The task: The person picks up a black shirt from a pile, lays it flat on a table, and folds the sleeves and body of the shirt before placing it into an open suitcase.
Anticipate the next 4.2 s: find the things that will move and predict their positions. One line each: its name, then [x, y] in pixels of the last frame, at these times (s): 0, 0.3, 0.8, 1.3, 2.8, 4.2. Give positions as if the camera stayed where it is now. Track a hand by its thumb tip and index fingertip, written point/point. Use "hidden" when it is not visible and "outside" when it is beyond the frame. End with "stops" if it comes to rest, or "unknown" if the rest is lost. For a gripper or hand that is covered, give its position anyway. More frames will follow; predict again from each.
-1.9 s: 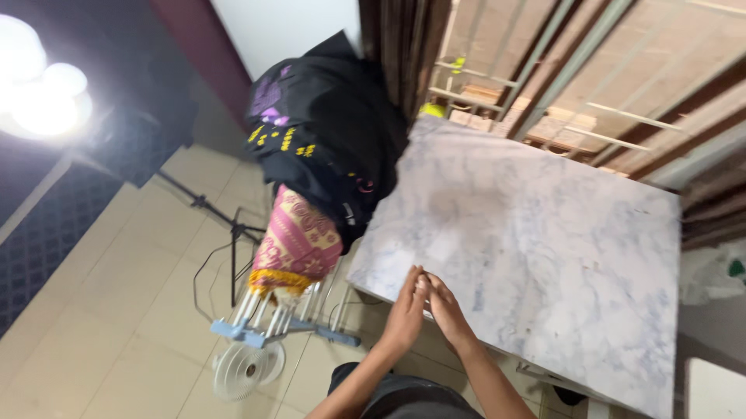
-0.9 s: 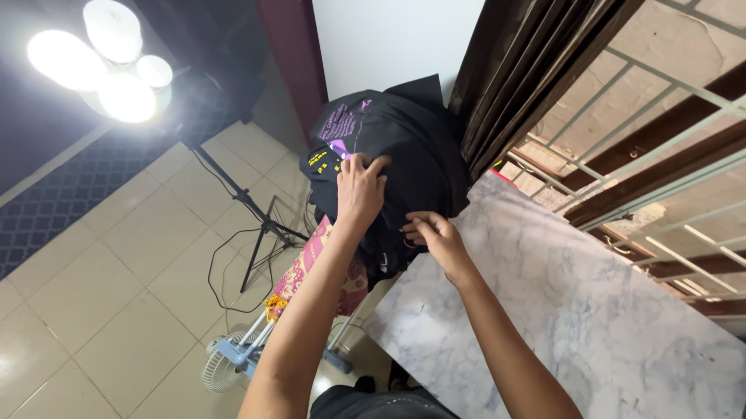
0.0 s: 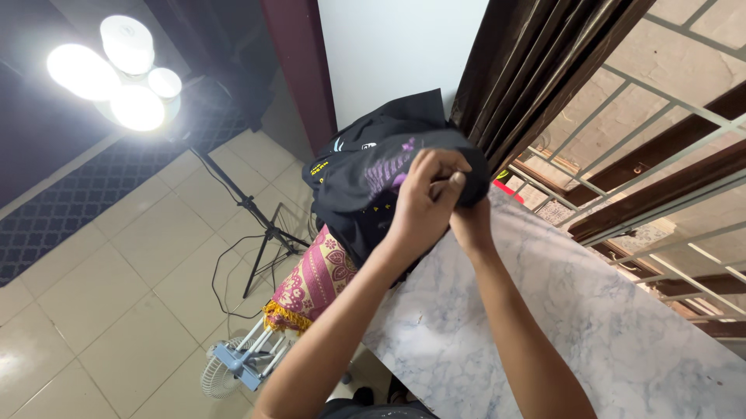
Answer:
black Hall & Oates T-shirt: [396, 180] [433, 194] [413, 273] [463, 354] [643, 388] [730, 390]
left hand: [458, 176]/[459, 166] [434, 214]/[432, 199] [404, 284]/[414, 269] [449, 315]/[461, 308] [561, 379]/[561, 369] [660, 323]/[668, 318]
right hand: [440, 192]/[436, 187] [492, 194]/[503, 175] [414, 348]/[426, 289] [505, 398]/[552, 367] [624, 418]/[622, 400] outside

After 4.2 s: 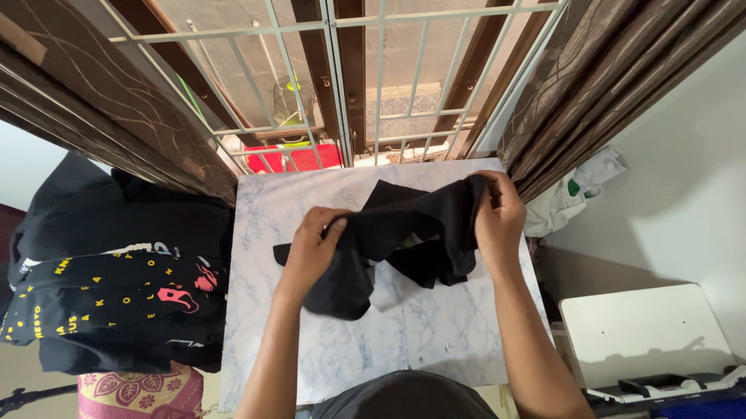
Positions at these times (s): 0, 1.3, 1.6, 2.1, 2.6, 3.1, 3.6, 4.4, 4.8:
black Hall & Oates T-shirt: [390, 233] [394, 255] [408, 251] [398, 245] [385, 230] [386, 213] [379, 238] [380, 286] [372, 252]
left hand: [344, 221]/[349, 211] [392, 233]/[405, 231] [373, 262]/[379, 237] [305, 241]/[309, 230] [250, 237]/[254, 224] [245, 211]/[236, 193] [236, 281]/[247, 271] [220, 218]/[222, 209] [222, 187]/[225, 184]
right hand: [479, 184]/[473, 179] [414, 269]/[414, 235] [472, 231]/[459, 215] [496, 231]/[461, 207] [540, 199]/[507, 183] [515, 159]/[509, 140] [520, 266]/[480, 251] [511, 179]/[501, 171] [504, 164]/[498, 152]

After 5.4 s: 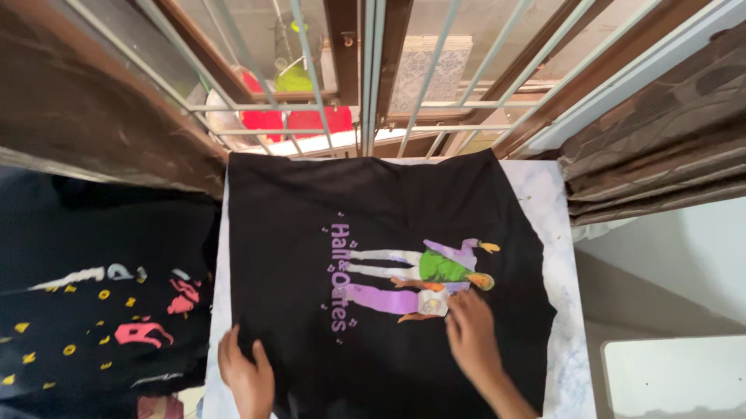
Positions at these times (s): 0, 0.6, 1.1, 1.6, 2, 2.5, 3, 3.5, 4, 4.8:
black Hall & Oates T-shirt: [385, 285] [394, 278] [386, 290] [379, 295] [389, 284] [385, 262] [388, 273] [396, 294] [401, 301] [394, 282]
left hand: [261, 343]/[240, 326] [244, 341]/[249, 332] [247, 364]/[261, 355] [255, 409]/[249, 393] [248, 400]/[222, 388] outside outside/[424, 401] [433, 393]/[422, 375] [425, 384]/[409, 364] outside
right hand: [447, 317]/[448, 299] [323, 410]/[321, 353] [329, 411]/[330, 354] [384, 397]/[389, 369] [524, 406]/[546, 390] [533, 376]/[549, 376] [531, 394]/[538, 372] [555, 373]/[557, 369] [563, 368]/[564, 348] outside

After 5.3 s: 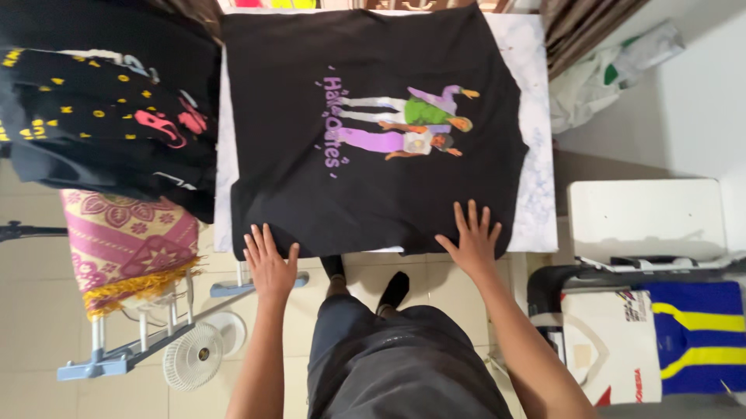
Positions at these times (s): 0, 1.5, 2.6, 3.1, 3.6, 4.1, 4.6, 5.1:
left hand: [296, 244]/[262, 224] [332, 174]/[328, 147] [265, 114]/[248, 86] [345, 191]/[345, 164] [331, 206]/[327, 180] [279, 225]/[258, 204] [273, 262]/[263, 267] [257, 263]/[268, 259]
right hand: [437, 238]/[456, 203] [361, 227]/[364, 189] [360, 227]/[362, 189] [361, 231]/[363, 193] [354, 218]/[359, 190] [503, 216]/[518, 195] [503, 251]/[523, 242] [510, 249]/[516, 254]

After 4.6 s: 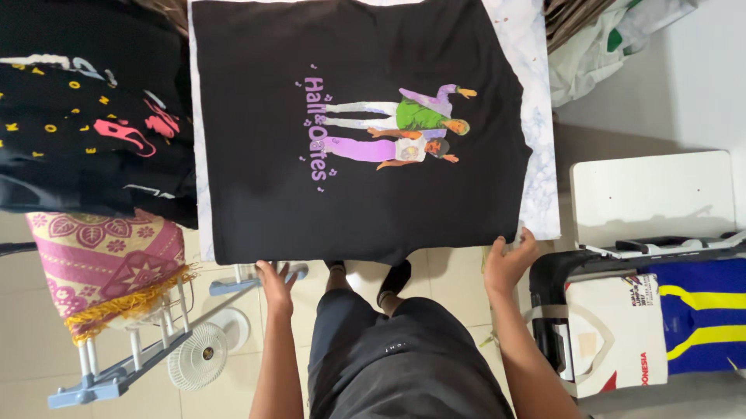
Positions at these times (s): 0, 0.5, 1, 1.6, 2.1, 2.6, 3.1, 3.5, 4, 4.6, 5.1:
left hand: [262, 263]/[252, 268] [245, 265]/[257, 259] [242, 284]/[233, 291] [342, 228]/[326, 200] [315, 221]/[292, 195] [343, 212]/[332, 183] [343, 211]/[330, 182] [348, 203]/[329, 176] [406, 143]/[404, 116] [403, 140]/[400, 114] [386, 49]/[376, 49]
right hand: [501, 239]/[522, 228] [507, 234]/[514, 238] [515, 242]/[520, 240] [374, 233]/[374, 205] [371, 232]/[373, 204] [435, 210]/[438, 183] [406, 215]/[408, 184] [505, 169]/[517, 144] [426, 168]/[425, 141] [462, 67]/[472, 57] [464, 58]/[481, 56]

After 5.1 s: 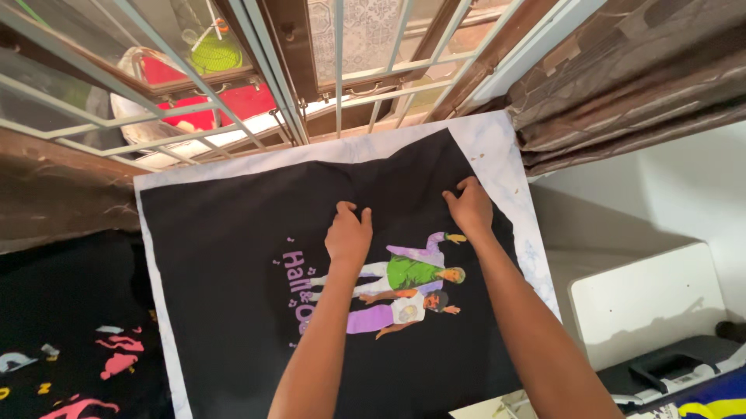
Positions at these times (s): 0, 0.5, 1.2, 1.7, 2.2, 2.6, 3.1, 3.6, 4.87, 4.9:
black Hall & Oates T-shirt: [338, 285] [337, 276] [338, 282] [338, 286] [334, 280] [333, 281] [331, 280] [330, 277] [324, 262] [323, 263]
left hand: [364, 205]/[352, 203] [350, 156]/[346, 161] [233, 210]/[219, 186] [338, 218]/[334, 188] [161, 197]/[113, 183] [319, 229]/[316, 197] [288, 212]/[277, 186] [365, 194]/[363, 171] [359, 191]/[356, 161] [358, 192]/[356, 161]
right hand: [447, 191]/[465, 186] [459, 141]/[458, 139] [424, 176]/[428, 150] [420, 179]/[425, 152] [418, 176]/[423, 149] [418, 178]/[423, 151] [419, 178]/[424, 150] [421, 175]/[426, 146] [403, 250]/[398, 221] [417, 245]/[413, 218]

